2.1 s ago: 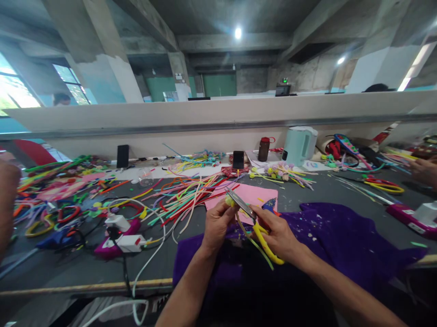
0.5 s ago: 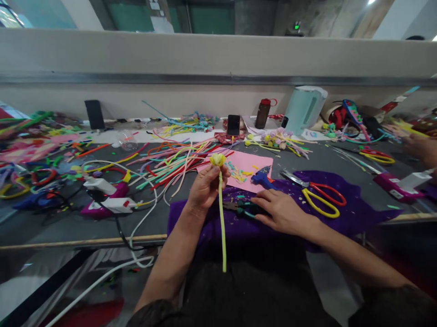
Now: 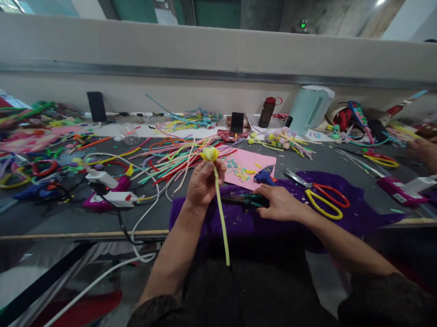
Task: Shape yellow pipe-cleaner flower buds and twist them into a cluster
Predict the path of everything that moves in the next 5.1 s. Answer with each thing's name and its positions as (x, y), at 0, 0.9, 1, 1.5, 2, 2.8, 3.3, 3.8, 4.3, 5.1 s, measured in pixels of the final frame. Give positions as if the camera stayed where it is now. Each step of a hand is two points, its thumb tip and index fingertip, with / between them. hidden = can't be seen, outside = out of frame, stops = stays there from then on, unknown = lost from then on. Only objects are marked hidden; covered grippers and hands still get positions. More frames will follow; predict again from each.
yellow pipe-cleaner flower: (212, 159) (217, 159) (223, 162) (224, 161) (224, 162) (225, 163) stops
green-handled pliers: (250, 201) (242, 211) stops
left hand: (215, 164)/(220, 165) (220, 163)/(223, 165) (224, 166)/(227, 165) (228, 165)/(230, 165) (226, 167)/(228, 166) (227, 169)/(231, 169) (226, 169)/(231, 168) (227, 169)/(230, 168) (227, 170)/(230, 168) (230, 167)/(232, 167)
right hand: (261, 209)/(253, 196) (250, 198)/(242, 196) (248, 195)/(240, 194) (248, 186)/(246, 185) (251, 163)/(247, 164) (238, 198)/(231, 198) (249, 183)/(246, 184) (252, 191)/(251, 194) (246, 194)/(244, 194) (278, 186)/(276, 187)

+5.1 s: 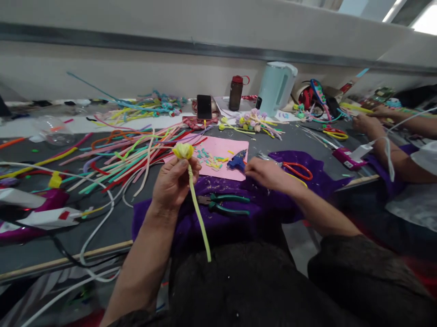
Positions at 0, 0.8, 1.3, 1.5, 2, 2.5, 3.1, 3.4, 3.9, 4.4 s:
yellow pipe-cleaner flower: (186, 156) (185, 156) (185, 156) (188, 156) (187, 156) (191, 155) (184, 156) (187, 156) (183, 153) (179, 151)
left hand: (189, 161)/(193, 160) (188, 161)/(191, 159) (189, 161)/(192, 159) (191, 162)/(195, 158) (191, 163)/(195, 161) (195, 160)/(198, 162) (192, 158)/(191, 160) (192, 161)/(193, 163) (186, 156)/(191, 160) (182, 153)/(187, 157)
right hand: (249, 172)/(248, 173) (275, 177)/(276, 179) (266, 148)/(264, 150) (264, 138)/(258, 138) (260, 138)/(259, 141) (254, 147)/(254, 151) (249, 159)/(247, 163) (250, 162)/(247, 165) (251, 158)/(248, 160) (252, 151)/(251, 153)

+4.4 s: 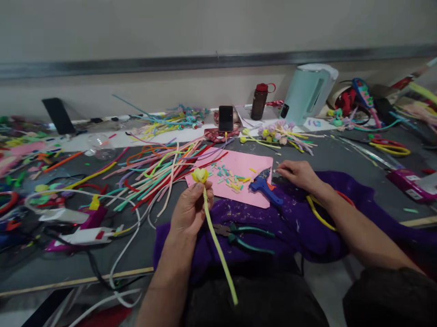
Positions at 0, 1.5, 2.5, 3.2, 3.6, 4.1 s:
yellow pipe-cleaner flower: (201, 180) (177, 180) (139, 217) (190, 201) (184, 202) (195, 164)
green-handled pliers: (236, 234) (247, 221) (225, 214) (228, 203) (245, 210) (254, 184)
left hand: (205, 184)/(209, 185) (180, 183)/(189, 182) (145, 226)/(157, 222) (193, 205)/(198, 204) (187, 207)/(193, 205) (200, 169)/(204, 170)
right hand: (279, 170)/(278, 172) (258, 228)/(255, 219) (232, 226)/(229, 211) (233, 214)/(230, 199) (252, 219)/(243, 203) (265, 199)/(253, 186)

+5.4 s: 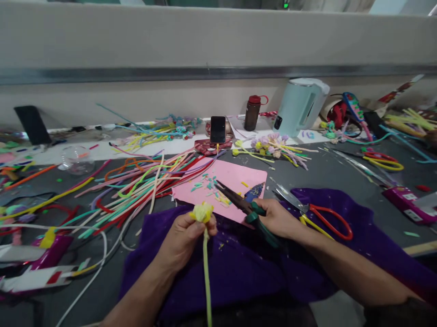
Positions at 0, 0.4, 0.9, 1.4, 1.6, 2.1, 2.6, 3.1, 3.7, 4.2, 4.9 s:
yellow pipe-cleaner flower: (203, 217) (206, 238) (211, 217) (205, 209) (205, 210) (189, 214) (178, 216) (154, 218) (178, 217) (179, 217) (181, 215)
green-handled pliers: (251, 211) (235, 217) (234, 220) (224, 231) (226, 227) (235, 216) (245, 228) stops
left hand: (205, 226)/(212, 227) (206, 251)/(218, 244) (214, 227)/(221, 222) (208, 216)/(215, 214) (208, 216)/(215, 214) (193, 222)/(202, 212) (179, 227)/(187, 224) (157, 225)/(163, 222) (177, 220)/(176, 217) (179, 221)/(179, 217) (171, 220)/(174, 216)
right hand: (248, 220)/(255, 221) (242, 221)/(244, 223) (240, 225)/(242, 226) (232, 254)/(231, 230) (234, 255)/(232, 234) (241, 234)/(242, 228) (252, 260)/(260, 254) (255, 260)/(262, 258) (255, 252)/(261, 251) stops

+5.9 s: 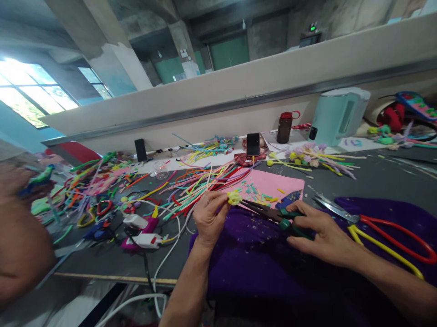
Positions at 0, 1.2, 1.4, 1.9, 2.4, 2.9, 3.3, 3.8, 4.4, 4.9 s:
right hand: (293, 239)/(300, 240) (292, 238)/(302, 240) (292, 239)/(300, 240) (291, 238)/(300, 239) (291, 239)/(300, 241) (291, 239)/(298, 241) (293, 244)/(296, 244) (296, 245)/(308, 251) (294, 245)/(306, 247) (291, 243)/(303, 246)

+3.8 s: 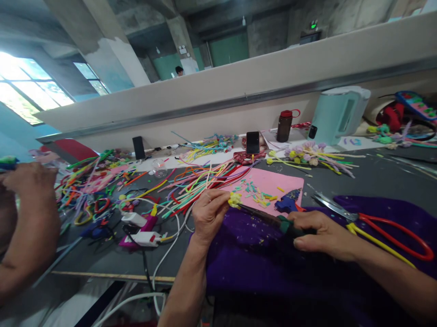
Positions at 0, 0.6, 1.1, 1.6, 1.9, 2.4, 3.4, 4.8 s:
right hand: (295, 243)/(307, 249) (293, 243)/(305, 245) (291, 241)/(302, 244) (290, 240)/(302, 243) (290, 241)/(299, 244) (295, 243)/(310, 248) (291, 245)/(304, 250) (293, 245)/(310, 248)

